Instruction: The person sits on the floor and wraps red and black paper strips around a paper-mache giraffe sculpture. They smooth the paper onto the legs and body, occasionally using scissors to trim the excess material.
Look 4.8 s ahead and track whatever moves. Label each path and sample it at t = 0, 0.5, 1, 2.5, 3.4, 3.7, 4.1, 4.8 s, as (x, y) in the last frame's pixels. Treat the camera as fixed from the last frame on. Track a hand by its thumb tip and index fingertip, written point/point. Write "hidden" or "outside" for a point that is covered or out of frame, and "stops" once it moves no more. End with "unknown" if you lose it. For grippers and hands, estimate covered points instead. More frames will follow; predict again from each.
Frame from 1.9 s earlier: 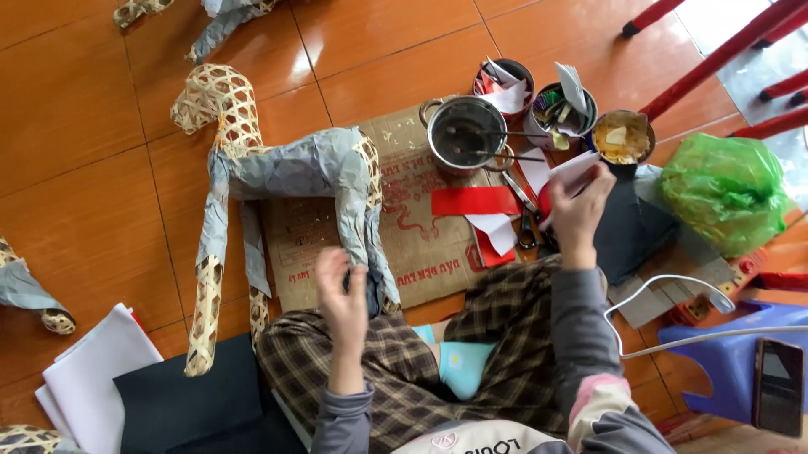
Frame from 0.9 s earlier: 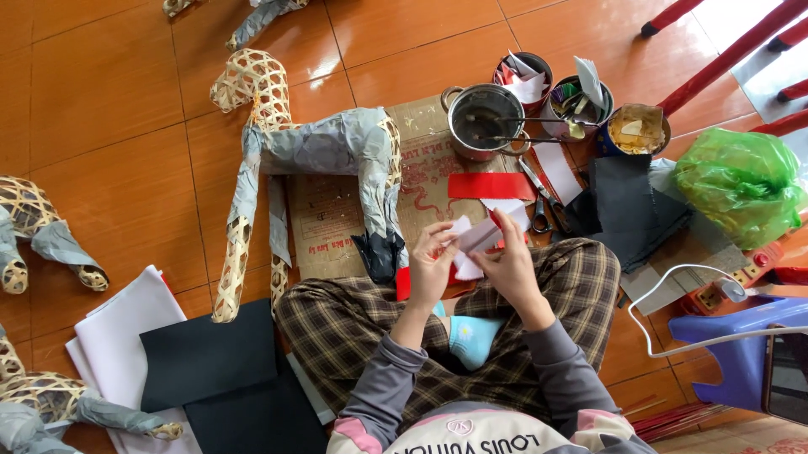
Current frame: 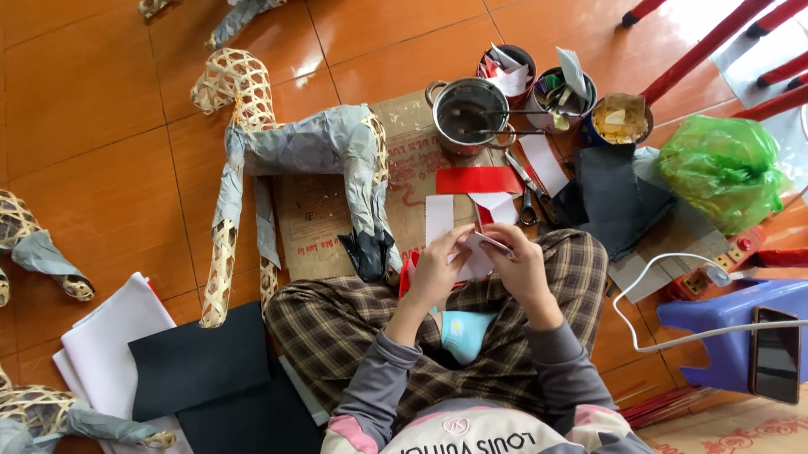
long red paper strip with white back: (490, 242) (488, 261) (530, 361) (499, 303) (566, 251) (548, 249) (474, 266) (460, 263)
long white and red paper strip with serrated edge: hidden hidden hidden (447, 266) (423, 256) (397, 285) stops
left hand: (472, 253)/(475, 225) (470, 290)/(471, 273) (442, 365)/(465, 341) (413, 270)/(423, 267) (406, 290)/(405, 279) (352, 293)/(351, 284) (317, 282)/(350, 262) (351, 256)/(353, 261)
right hand: (479, 246)/(483, 225) (529, 237)/(528, 242) (644, 344)/(636, 333) (437, 273)/(460, 274) (435, 127)/(434, 116) (436, 148)/(425, 131) (368, 271)/(347, 266) (401, 264)/(411, 271)

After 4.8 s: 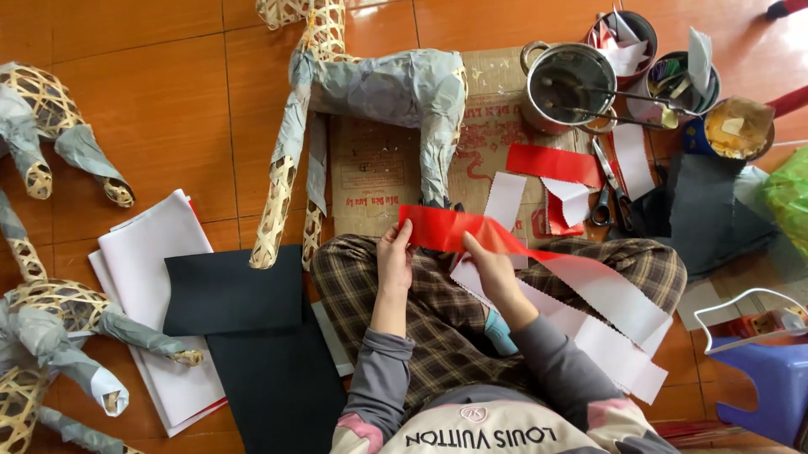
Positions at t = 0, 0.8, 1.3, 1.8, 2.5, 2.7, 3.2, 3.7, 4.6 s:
long red paper strip with white back: (530, 253) (532, 233) (533, 230) (534, 228) (576, 190) (588, 183) (500, 211) (480, 215) (474, 185)
left hand: (411, 221)/(412, 226) (418, 227)/(423, 213) (419, 226)/(424, 218) (433, 221)/(415, 201) (456, 224)/(426, 202) (456, 223)/(428, 200) (443, 210)/(431, 193) (415, 208)/(369, 189) (467, 211)/(437, 192)
right hand: (465, 241)/(470, 250) (464, 213)/(475, 207) (470, 215)/(478, 205) (468, 214)/(475, 204) (551, 180)/(580, 184) (586, 208)/(578, 220) (419, 197)/(420, 206) (415, 191)/(417, 200) (468, 197)/(462, 205)

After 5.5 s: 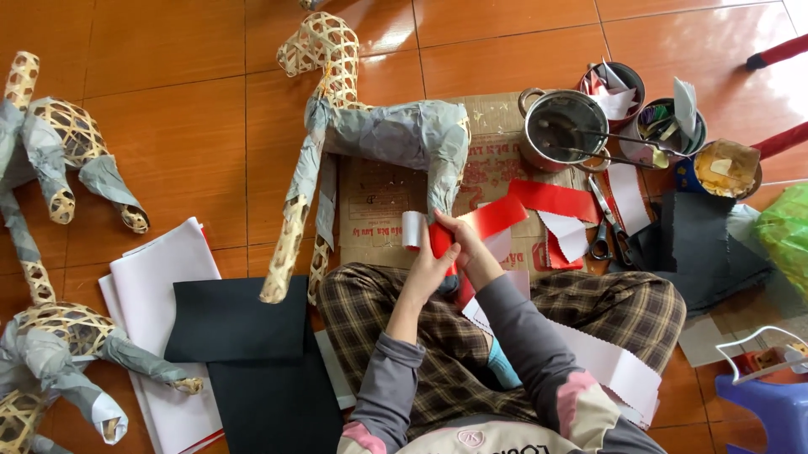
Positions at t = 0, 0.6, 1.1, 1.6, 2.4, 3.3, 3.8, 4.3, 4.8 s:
long red paper strip with white back: (461, 230) (465, 195) (464, 217) (487, 209) (420, 217) (475, 199) (456, 202) (437, 212) (439, 205)
left hand: (461, 243)/(426, 218) (509, 214)/(515, 175) (461, 229)/(429, 207) (458, 232)/(428, 209) (390, 167)/(363, 145) (456, 208)/(443, 208) (445, 218)/(423, 194) (456, 215)/(421, 182) (439, 135)/(434, 86)
right hand: (439, 214)/(428, 222) (441, 221)/(462, 211) (475, 208)/(481, 210) (514, 216)/(538, 193) (422, 207)/(444, 187) (542, 177)/(547, 178) (448, 217)/(451, 201) (433, 172)/(429, 181) (430, 183)/(449, 158)

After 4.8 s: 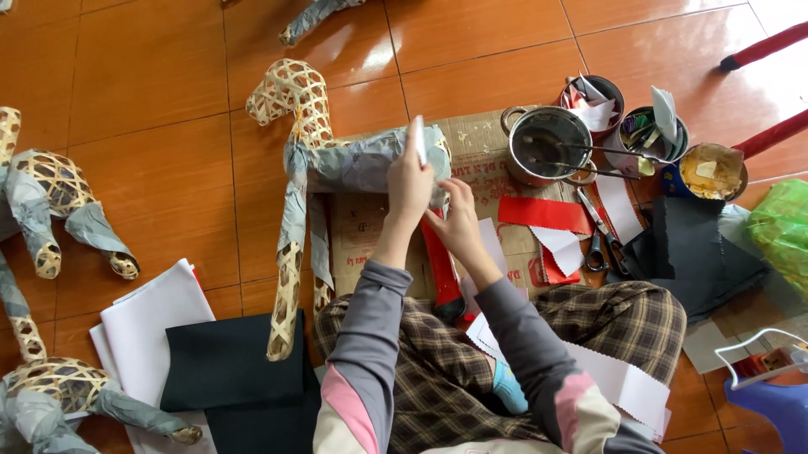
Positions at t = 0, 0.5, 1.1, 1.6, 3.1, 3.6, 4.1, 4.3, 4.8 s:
woven bamboo giraffe sculpture with grey paper: (361, 164) (361, 168) (362, 171) (360, 171) (364, 173) (360, 176) (372, 165) (388, 125) (418, 121)
long red paper strip with white back: (433, 233) (433, 209) (433, 211) (433, 212) (436, 223) (433, 236) (440, 231) (467, 180) (505, 155)
left hand: (427, 163)/(419, 117) (466, 208)/(431, 201) (435, 225)/(435, 225) (439, 224)/(439, 226) (434, 225)/(440, 228) (407, 260)/(384, 248) (265, 329)/(270, 319) (296, 281)/(295, 272) (480, 334)/(482, 312)
right hand: (422, 210)/(439, 184) (456, 162)/(455, 166) (450, 166)/(459, 164) (431, 171)/(440, 161) (448, 165)/(453, 163) (460, 192)/(458, 183) (440, 300)/(442, 255) (457, 247)/(468, 206) (623, 219)/(633, 217)

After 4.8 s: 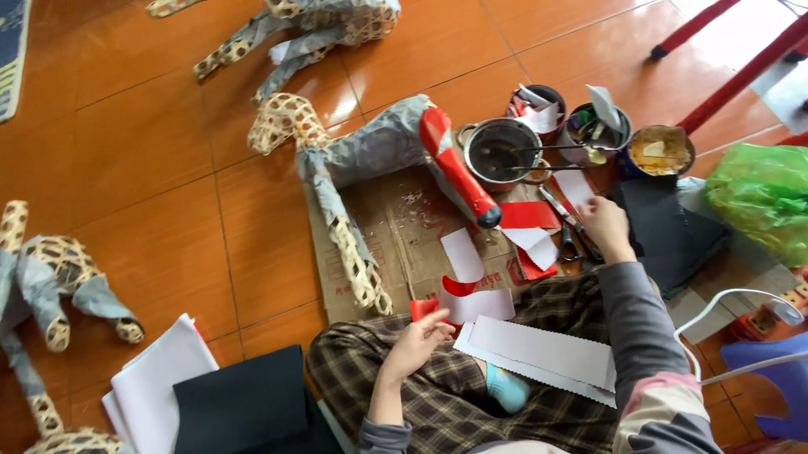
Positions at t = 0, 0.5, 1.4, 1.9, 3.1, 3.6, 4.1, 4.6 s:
small black paper piece: hidden (638, 223) (448, 278) (421, 289) (340, 292) (355, 288) (373, 286) (377, 283)
left hand: (445, 329)/(447, 310) (424, 286)/(426, 282) (418, 281)/(410, 278) (393, 289)/(384, 284) (355, 302)/(335, 293) (343, 271)/(340, 279) (370, 267)/(329, 259) (377, 270)/(355, 263)
right hand: (576, 205)/(587, 202) (627, 230)/(632, 230) (428, 321)/(424, 308) (427, 277)/(432, 278) (362, 281)/(366, 281) (356, 277)/(360, 274) (376, 252)/(374, 252) (375, 289)/(385, 288)

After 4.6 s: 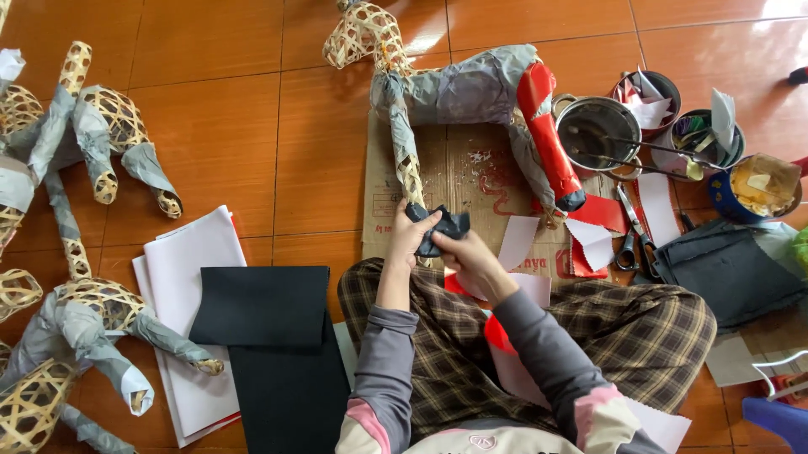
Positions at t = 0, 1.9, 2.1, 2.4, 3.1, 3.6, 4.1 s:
small black paper piece: (436, 228) (418, 233) stops
left hand: (444, 214)/(419, 201) (424, 206)/(419, 210) stops

